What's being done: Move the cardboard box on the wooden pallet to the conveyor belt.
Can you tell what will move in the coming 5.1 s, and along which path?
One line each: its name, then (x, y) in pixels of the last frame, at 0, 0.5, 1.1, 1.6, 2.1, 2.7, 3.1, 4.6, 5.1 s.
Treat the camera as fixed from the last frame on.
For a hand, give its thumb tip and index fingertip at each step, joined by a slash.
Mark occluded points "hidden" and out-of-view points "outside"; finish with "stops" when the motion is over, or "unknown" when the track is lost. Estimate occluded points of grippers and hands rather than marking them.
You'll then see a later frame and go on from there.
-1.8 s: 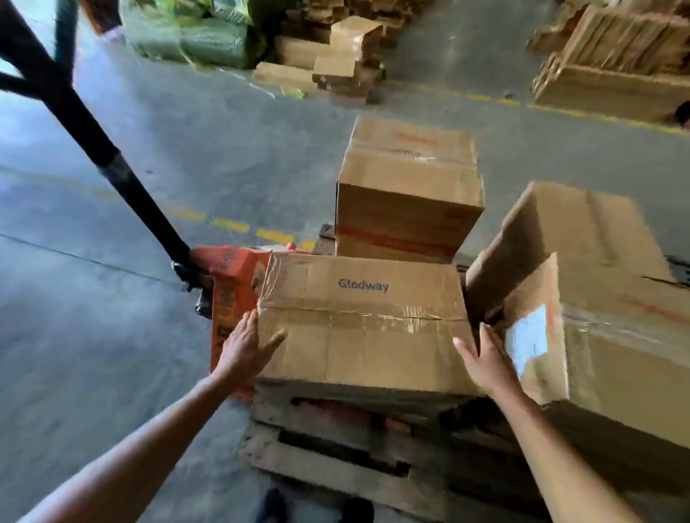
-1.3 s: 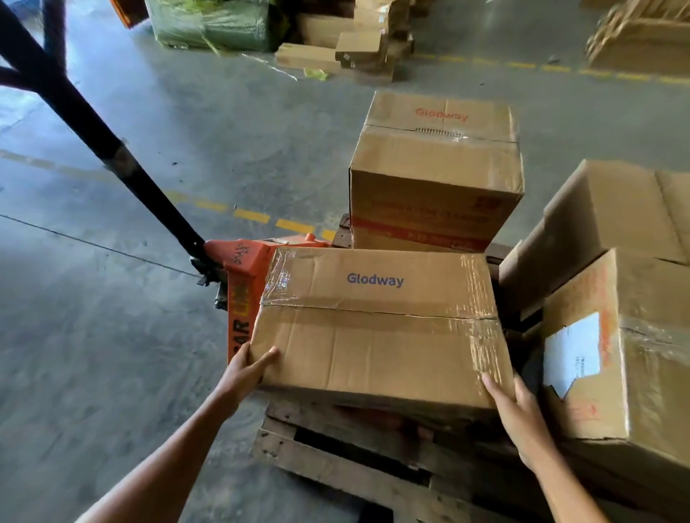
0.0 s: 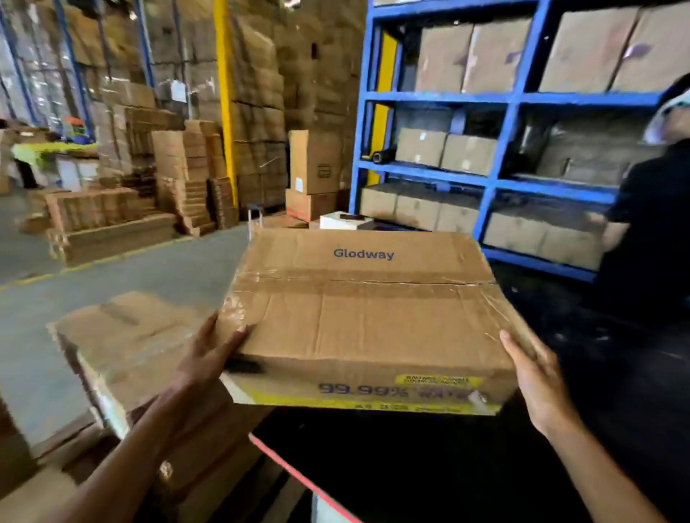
yellow-striped Glodway cardboard box: (369, 321) (485, 350) (467, 330) (468, 328) (462, 356) stops
green-striped Glodway cardboard box: hidden hidden hidden hidden outside outside outside outside (386, 225)
left hand: (246, 323)/(224, 310) (406, 313)/(399, 310) (404, 296)/(399, 294) (394, 319)/(374, 312) (112, 498)/(66, 483) outside outside unknown
right hand: (496, 325)/(494, 319) (624, 367)/(625, 362) (562, 349)/(567, 347) (547, 347)/(558, 344) (290, 395)/(292, 382) outside/(56, 504) (76, 517)/(100, 490) (28, 360)/(38, 294) (558, 277)/(584, 233)

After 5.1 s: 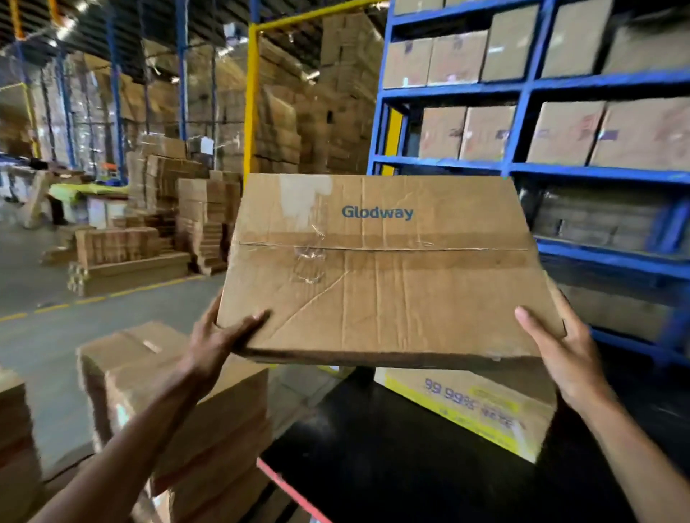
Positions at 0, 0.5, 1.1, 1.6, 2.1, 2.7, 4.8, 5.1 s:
green-striped Glodway cardboard box: (388, 267) (494, 288) (483, 326) (479, 323) (480, 330) (478, 330) hidden hidden
left hand: (270, 324)/(255, 295) (415, 284)/(408, 269) (417, 289)/(415, 284) (400, 278)/(404, 287) (392, 307)/(399, 320) (392, 314)/(402, 329) unknown
right hand: (515, 312)/(535, 280) (599, 324)/(622, 309) (566, 327)/(586, 329) (577, 319)/(575, 327) (586, 366)/(564, 375) (583, 366)/(558, 366) outside outside

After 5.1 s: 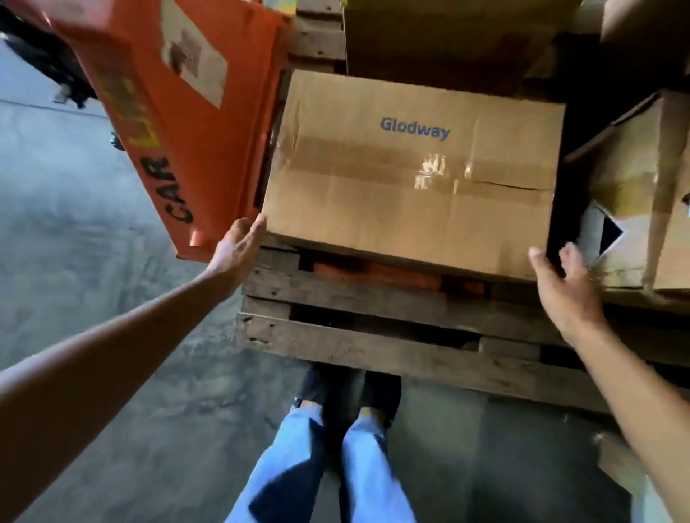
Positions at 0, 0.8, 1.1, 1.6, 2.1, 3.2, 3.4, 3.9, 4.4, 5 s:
brown-striped Glodway cardboard box: (412, 176) (279, 301) hidden hidden hidden hidden hidden hidden hidden hidden
left hand: (266, 211)/(262, 232) (125, 262)/(130, 227) unknown
right hand: (534, 246)/(563, 240) (488, 356)/(520, 298) unknown

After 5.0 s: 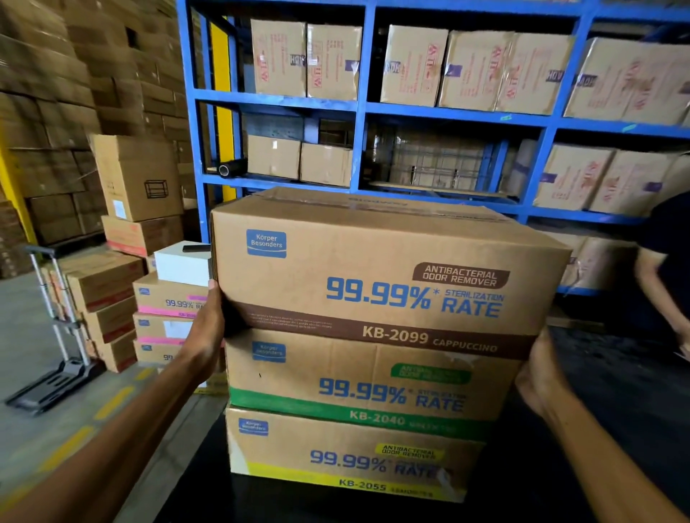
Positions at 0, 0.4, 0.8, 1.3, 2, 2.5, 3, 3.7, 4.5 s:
brown-striped Glodway cardboard box: (386, 275) (390, 276) (397, 292) stops
left hand: (213, 278)/(238, 286) (224, 305)/(240, 317) (168, 458)/(169, 435) unknown
right hand: (527, 312)/(498, 313) (543, 335)/(513, 338) (444, 418)/(450, 405) outside outside outside outside unknown

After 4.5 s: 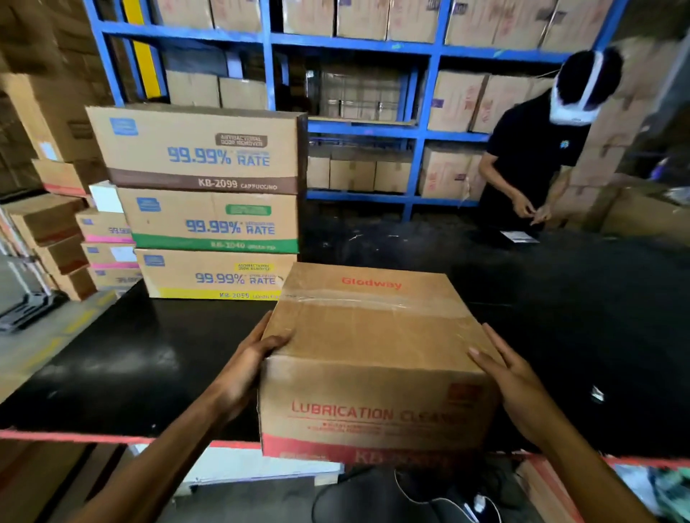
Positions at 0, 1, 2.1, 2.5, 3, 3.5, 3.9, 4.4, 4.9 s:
red-striped lubrication cleaner box: (375, 361) (380, 256) (365, 283) stops
left hand: (290, 337)/(292, 309) (338, 239)/(327, 231) outside outside outside outside outside outside outside
right hand: (468, 345)/(483, 319) (429, 240)/(438, 232) (164, 381)/(163, 354) outside outside outside/(20, 358) outside/(10, 371) outside outside

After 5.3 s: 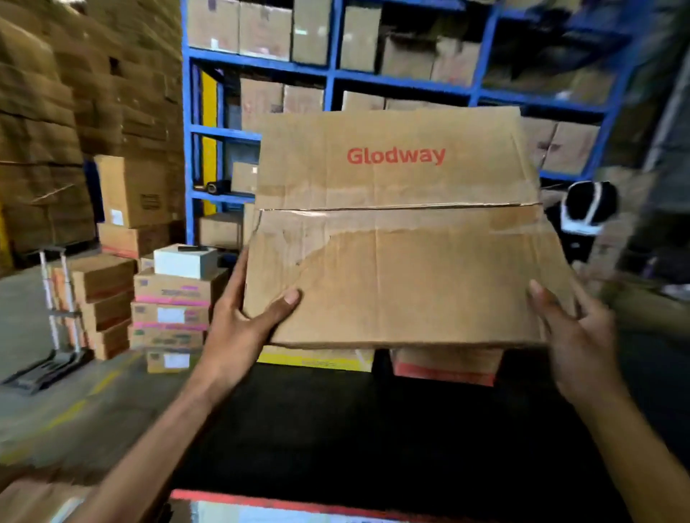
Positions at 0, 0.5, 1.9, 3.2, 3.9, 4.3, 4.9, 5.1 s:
red-striped lubrication cleaner box: (401, 229) (568, 264) (462, 287) hidden hidden hidden hidden hidden
left hand: (298, 293)/(264, 239) (502, 291)/(471, 256) (433, 255)/(423, 248) outside outside outside outside outside
right hand: (532, 279)/(526, 260) outside/(676, 278) (511, 262)/(507, 260) (185, 421)/(169, 404) (46, 462)/(50, 457) (78, 483)/(86, 475) (49, 495)/(59, 491) (17, 494)/(16, 492)

